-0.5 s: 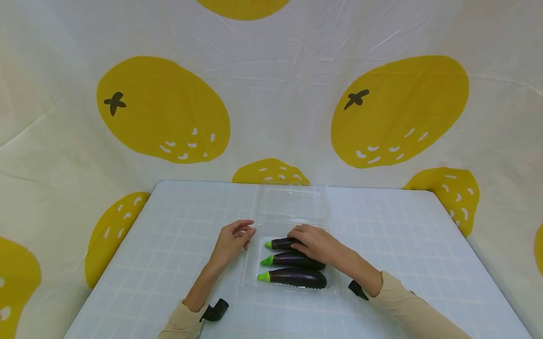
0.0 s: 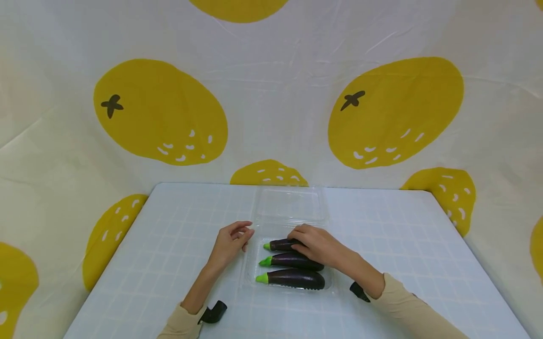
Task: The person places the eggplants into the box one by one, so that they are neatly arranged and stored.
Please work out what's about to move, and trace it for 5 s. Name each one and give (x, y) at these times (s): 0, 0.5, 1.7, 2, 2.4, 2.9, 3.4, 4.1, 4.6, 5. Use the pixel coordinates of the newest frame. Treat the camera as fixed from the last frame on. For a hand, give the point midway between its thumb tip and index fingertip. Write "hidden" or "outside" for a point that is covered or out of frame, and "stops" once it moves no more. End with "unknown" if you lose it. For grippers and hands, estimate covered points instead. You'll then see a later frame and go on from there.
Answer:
clear plastic clamshell box lid: (289, 204) (289, 204) (289, 204) (289, 204) (289, 204) (290, 202) (289, 198) (290, 191) stops
left hand: (251, 230) (251, 230) (251, 223) (251, 217) (251, 212) stops
right hand: (290, 247) (299, 245) (324, 226) (326, 219) (327, 214) (326, 212) (326, 211) (328, 205) stops

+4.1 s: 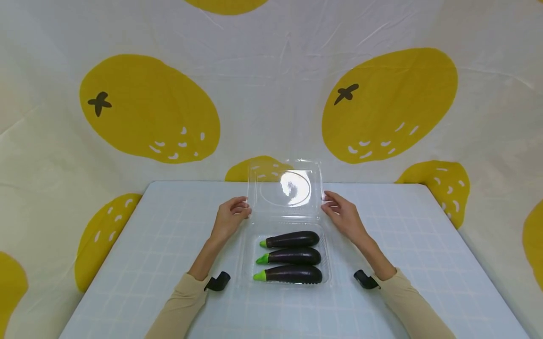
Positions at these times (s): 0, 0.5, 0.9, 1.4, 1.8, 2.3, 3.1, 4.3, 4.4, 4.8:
clear plastic clamshell box lid: (285, 187) (286, 185) (287, 186) (287, 187) (286, 191) (288, 202) (287, 229) (286, 243) stops
left hand: (247, 206) (247, 204) (246, 205) (244, 206) (243, 209) (243, 216) (241, 224) (242, 228) (242, 230) (240, 241)
right hand: (324, 201) (325, 199) (326, 202) (328, 207) (330, 211) (333, 221) (334, 233) (329, 239) (329, 241) (331, 248)

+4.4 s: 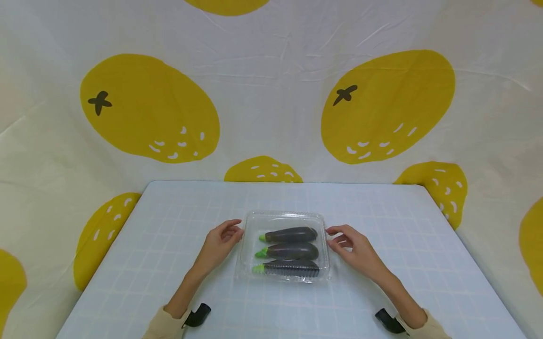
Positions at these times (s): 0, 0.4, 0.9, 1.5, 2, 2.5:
left hand: (241, 229) (239, 240) (239, 253) (238, 272) (237, 281) (236, 282)
right hand: (328, 240) (330, 248) (332, 262) (332, 280) (331, 286) (331, 286)

